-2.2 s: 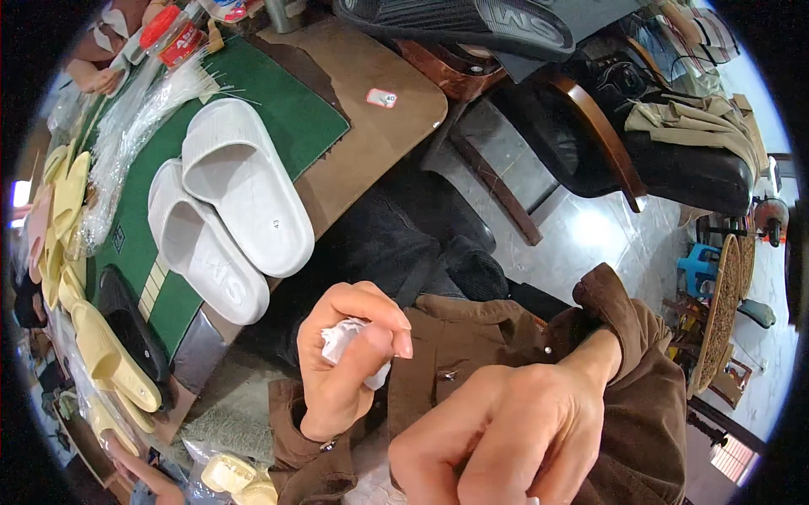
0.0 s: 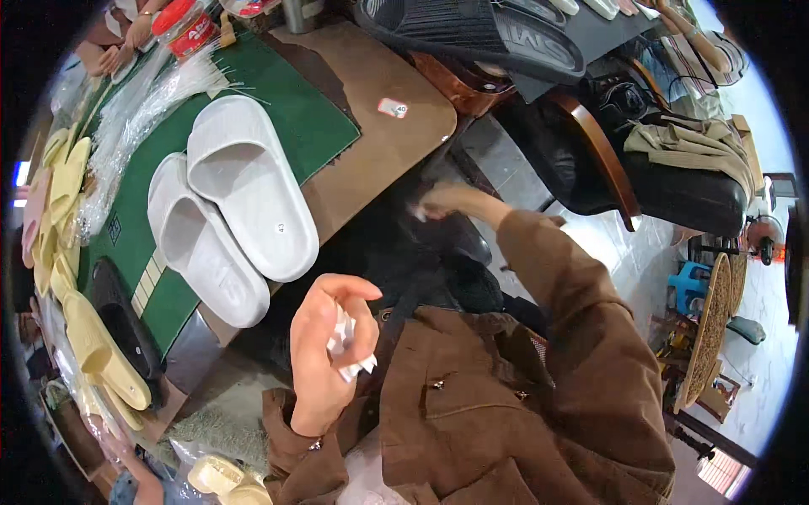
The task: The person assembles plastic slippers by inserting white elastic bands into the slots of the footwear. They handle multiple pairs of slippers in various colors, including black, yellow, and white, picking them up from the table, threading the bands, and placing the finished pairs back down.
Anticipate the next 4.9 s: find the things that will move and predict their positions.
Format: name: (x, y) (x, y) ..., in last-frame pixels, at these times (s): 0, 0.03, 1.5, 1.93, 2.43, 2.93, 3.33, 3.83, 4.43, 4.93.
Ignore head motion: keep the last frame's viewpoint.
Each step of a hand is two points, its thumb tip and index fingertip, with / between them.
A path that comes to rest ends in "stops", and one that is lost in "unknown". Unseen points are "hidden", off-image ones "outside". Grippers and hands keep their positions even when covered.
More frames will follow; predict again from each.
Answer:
light gray slipper: (206, 242) (206, 242) (206, 242) (206, 242) (206, 242) (206, 242) (204, 239) (214, 232) (220, 228) (228, 234)
light gray slipper with size sticker: (250, 187) (250, 187) (250, 187) (250, 187) (250, 187) (250, 187) (244, 186) (242, 186) (234, 190) (255, 191)
thin clear plastic band: hidden hidden hidden hidden hidden (270, 234) (256, 202) (241, 165) (227, 126) (255, 88)
left hand: (318, 294)/(367, 289) (315, 292)/(364, 285) (423, 285)/(407, 289) (425, 284)/(414, 283) (429, 283)/(415, 281) (236, 304)/(214, 283) (239, 238)/(202, 223) (256, 200)/(206, 182) (235, 185)/(216, 186) (247, 196)/(232, 196)
right hand: (416, 199)/(419, 204) (406, 185)/(408, 191) (447, 305)/(432, 296) (442, 298)/(448, 290) (428, 269)/(410, 257) (314, 227)/(282, 212) (270, 195)/(258, 192) (270, 186)/(240, 179) (257, 136)/(242, 128) (260, 91)/(268, 84)

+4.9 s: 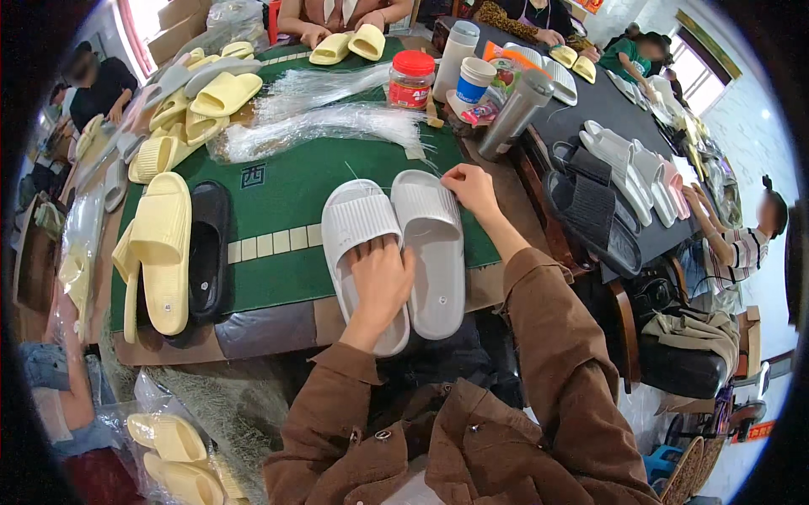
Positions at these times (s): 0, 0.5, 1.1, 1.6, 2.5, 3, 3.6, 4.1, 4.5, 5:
light gray slipper: (365, 264) (373, 271) (368, 271) (376, 280) stops
thin clear plastic band: (437, 174) (372, 172) (402, 174) (410, 169) (406, 168) (406, 168) (394, 163) (391, 171) (388, 179) (397, 173)
left hand: (407, 249)/(389, 240) (419, 261)/(400, 252) (410, 277)/(395, 252) (403, 170)/(402, 164) (399, 172)/(398, 170) (396, 172)/(396, 170) (389, 165)/(386, 160) (556, 260)/(561, 243) (595, 381)/(599, 369) (388, 177)/(386, 170)
right hand: (442, 180)/(446, 178) (375, 171)/(376, 171) (408, 160)/(409, 163) (422, 159)/(423, 160) (413, 168)/(407, 165) (414, 160)/(410, 159) (402, 156)/(401, 156) (389, 158)/(386, 155) (395, 163)/(392, 164) (411, 157)/(405, 155)

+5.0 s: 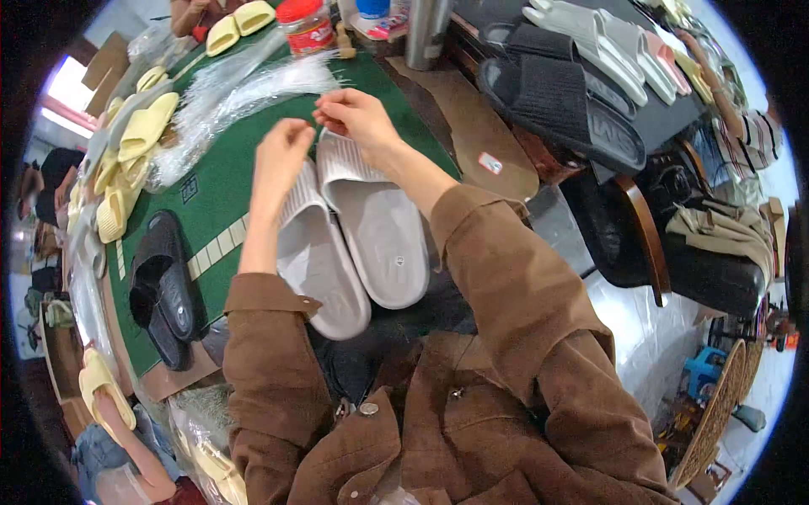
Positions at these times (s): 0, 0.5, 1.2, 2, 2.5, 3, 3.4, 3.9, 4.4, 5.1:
light gray slipper: (316, 252) (316, 252) (316, 252) (299, 236) (239, 241) (157, 303) (143, 324) (130, 335) stops
light gray slipper with size sticker: (373, 218) (373, 218) (373, 218) (373, 204) (296, 210) (186, 265) (161, 285) (146, 298) stops
black slipper: (560, 114) (560, 114) (560, 114) (560, 114) (560, 114) (569, 112) (490, 176) (312, 246) (284, 245) (284, 245)
black slipper: (554, 61) (554, 61) (554, 61) (554, 61) (554, 61) (552, 57) (494, 91) (349, 188) (342, 194) (342, 194)
thin clear plastic band: (315, 124) (321, 122) (328, 109) hidden hidden hidden hidden hidden hidden hidden
thin clear plastic band: hidden hidden (351, 90) (408, 38) hidden hidden hidden hidden (318, 193) (305, 257)
left hand: (306, 132)/(305, 125) (311, 132)/(313, 130) (308, 135)/(311, 134) (378, 253)/(357, 207) (279, 234)/(267, 204) (176, 287)/(168, 267) (154, 303)/(145, 292) (295, 222)/(274, 197) (281, 217)/(275, 195) (209, 291)/(210, 279)
right hand: (322, 102)/(317, 102) (328, 107)/(323, 104) (369, 77)/(357, 81) (481, 7)/(458, 2) (671, 59)/(663, 44) (603, 87)/(584, 67) (518, 126)/(517, 108) (322, 216)/(332, 187) (367, 199)/(353, 188) (427, 218)/(401, 206)

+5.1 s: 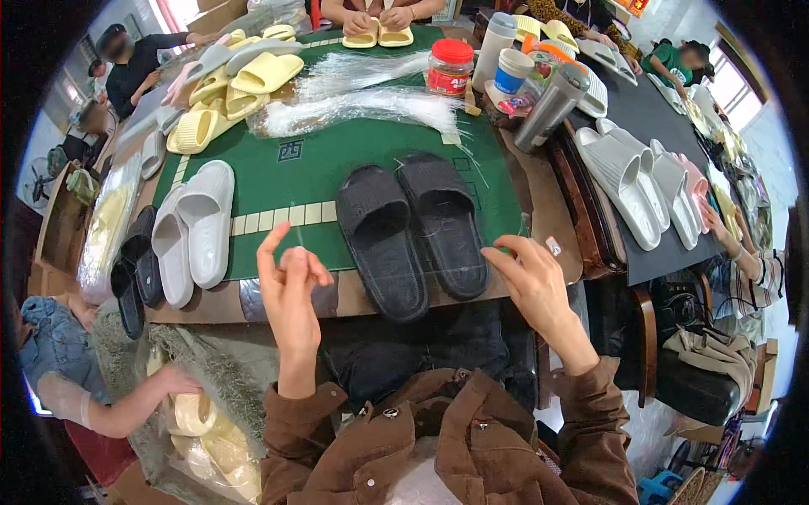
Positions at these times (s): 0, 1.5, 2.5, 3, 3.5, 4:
black slipper: (442, 225) (443, 224) (444, 241) (449, 250) stops
thin clear plastic band: (404, 259) (402, 156) (406, 161) (403, 171) (397, 175) (396, 179)
left hand: (299, 247)/(304, 237) (430, 230)/(394, 207) (428, 230)/(405, 233) (428, 231)/(407, 234) (430, 234)/(409, 234) (435, 235)/(408, 234)
right hand: (503, 268)/(490, 251) (432, 217)/(427, 205) (455, 194)/(446, 187) (409, 169)/(411, 166) (402, 167)/(402, 165) (403, 173)/(406, 172)

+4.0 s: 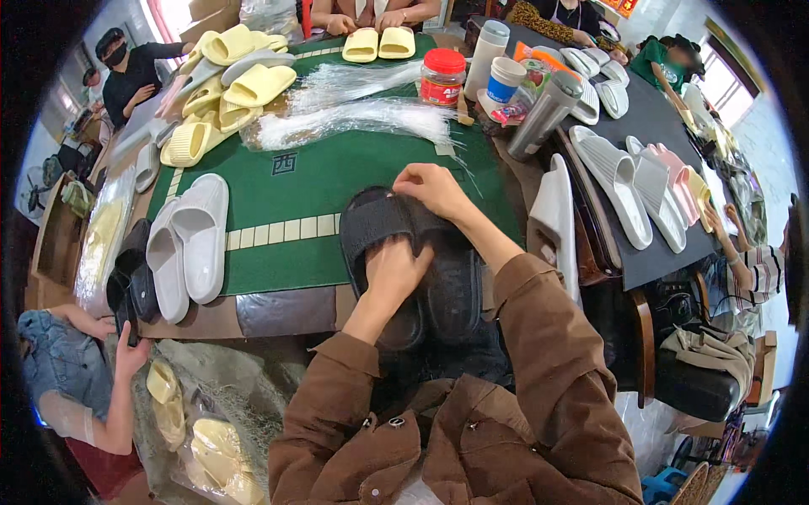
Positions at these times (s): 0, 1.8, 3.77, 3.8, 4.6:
off-white slipper: (555, 225) (555, 225) (546, 236) (546, 237) (519, 243)
thin clear plastic band: (391, 192) (406, 180) (407, 189) (408, 190) (413, 188)
left hand: (431, 247)/(404, 246) (404, 183)/(402, 184) stops
right hand: (398, 186)/(401, 185) (417, 165)/(409, 165) (521, 258)/(549, 216) (522, 260)/(549, 218) (573, 237)/(570, 225)

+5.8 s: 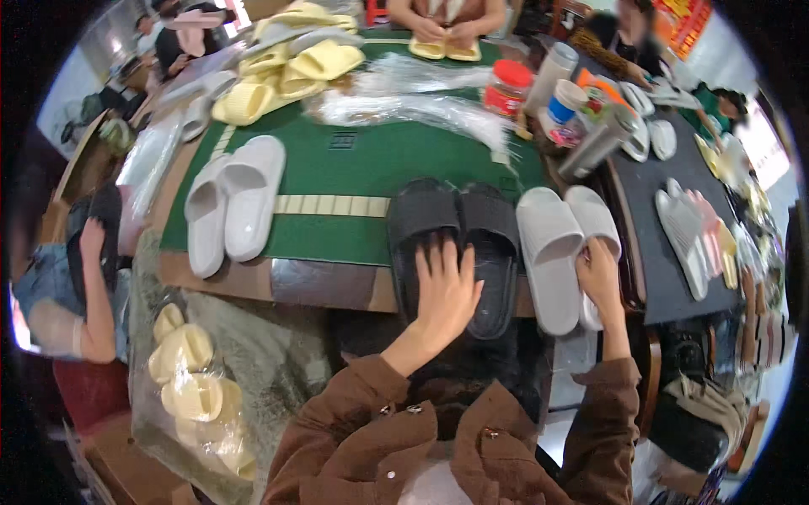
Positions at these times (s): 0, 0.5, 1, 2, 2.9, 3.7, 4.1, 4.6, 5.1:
black slipper: (423, 252) (312, 226) (234, 205) (248, 206) stops
black slipper: (488, 259) (375, 220) (282, 200) (288, 199) stops
off-white slipper: (550, 259) (550, 258) (460, 258) (438, 252) (438, 252) (438, 252) (432, 252) (425, 250) (430, 266)
off-white slipper with size sticker: (595, 250) (588, 252) (519, 266) (498, 259) (498, 259) (498, 259) (490, 260) (488, 256) (494, 272)
thin clear plastic band: hidden hidden hidden (488, 280) (546, 373) (476, 344) (484, 304) (492, 253) (497, 205)
left hand: (478, 281)/(468, 246) (353, 233)/(348, 205) (258, 211)/(255, 189) (471, 283)/(488, 253) (514, 357)/(526, 343) (457, 307)/(434, 300) (467, 298)/(441, 241) (463, 250)/(447, 226) (471, 259)/(452, 255)
right hand: (583, 256)/(585, 249) (572, 250)/(582, 256) (491, 247)/(507, 255) (502, 300)/(503, 292) (599, 411)/(589, 414) (518, 294)/(512, 285) (472, 257)/(480, 236) (455, 235)/(481, 220) (504, 216)/(504, 214)

